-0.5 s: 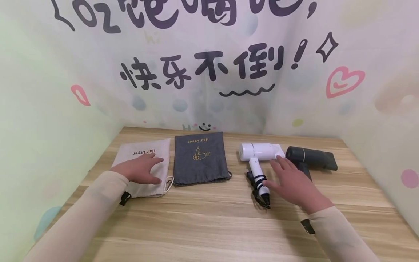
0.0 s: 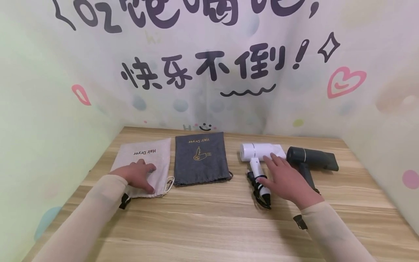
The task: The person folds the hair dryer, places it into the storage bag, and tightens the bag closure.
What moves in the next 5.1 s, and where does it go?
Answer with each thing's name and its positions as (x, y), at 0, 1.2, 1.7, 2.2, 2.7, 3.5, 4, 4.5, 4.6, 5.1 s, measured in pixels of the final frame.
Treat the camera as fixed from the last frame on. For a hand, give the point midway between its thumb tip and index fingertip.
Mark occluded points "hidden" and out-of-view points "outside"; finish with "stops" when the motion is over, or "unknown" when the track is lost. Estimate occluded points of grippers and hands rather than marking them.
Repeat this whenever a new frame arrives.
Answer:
white folding hair dryer: (257, 164) (257, 164) (256, 162) (256, 161) (258, 153) (249, 153) (243, 156) (239, 160) stops
right hand: (261, 168) (252, 175) (253, 173) (256, 173) (263, 168) (257, 168) stops

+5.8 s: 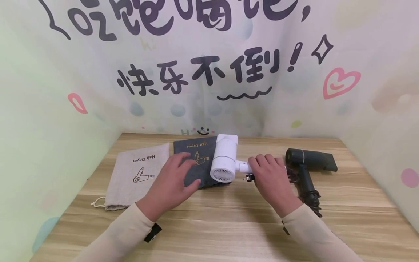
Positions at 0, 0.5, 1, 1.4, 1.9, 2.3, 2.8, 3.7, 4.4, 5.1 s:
white folding hair dryer: (234, 164) (231, 163) (228, 163) (226, 163) (226, 165) (226, 166) stops
left hand: (197, 172) (225, 172) (229, 170) (225, 167) (223, 168) (222, 169) (223, 170) (222, 171) stops
right hand: (252, 167) (249, 166) (247, 165) (246, 166) (244, 167) (243, 169) (243, 170) (243, 169) (242, 172) (240, 172)

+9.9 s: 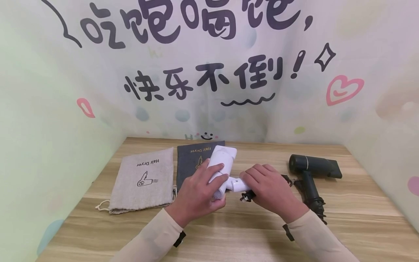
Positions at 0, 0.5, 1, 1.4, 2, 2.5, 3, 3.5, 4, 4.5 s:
left hand: (224, 185) (224, 185) (222, 189) (220, 190) (219, 192) (219, 193) (219, 193) (220, 195) (223, 192) (224, 188)
right hand: (245, 182) (244, 183) (241, 188) (240, 188) (240, 190) (239, 190) (238, 190) (238, 190) (241, 188) (240, 184)

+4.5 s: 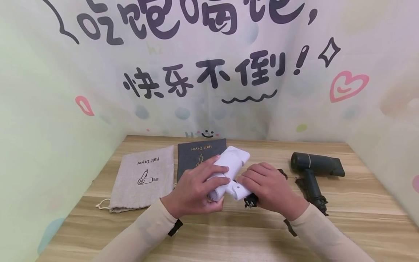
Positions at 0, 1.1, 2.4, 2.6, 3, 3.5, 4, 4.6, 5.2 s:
white folding hair dryer: (232, 177) (233, 181) (234, 183) (232, 183) (229, 186) (227, 191) (227, 189) (229, 186) (238, 174)
left hand: (225, 188) (224, 191) (224, 194) (221, 193) (217, 198) (215, 199) (214, 196) (214, 192) (200, 175)
right hand: (241, 183) (240, 186) (239, 187) (236, 187) (241, 192) (238, 200) (239, 200) (239, 197) (247, 187)

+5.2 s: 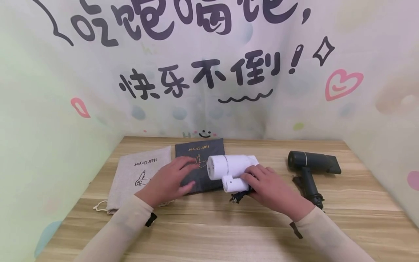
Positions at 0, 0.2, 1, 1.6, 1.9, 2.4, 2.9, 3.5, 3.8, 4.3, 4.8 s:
white folding hair dryer: (234, 174) (236, 171) (238, 171) (237, 173) (234, 175) (232, 181) (228, 189) (222, 193) (224, 189) (223, 186) (221, 182)
left hand: (197, 175) (195, 184) (191, 178) (197, 173) (197, 174) (197, 174) (198, 176) (197, 176) (197, 175) (199, 171) (199, 168)
right hand: (244, 187) (245, 184) (246, 185) (245, 187) (243, 189) (240, 194) (236, 200) (230, 204) (230, 201) (227, 199) (224, 195)

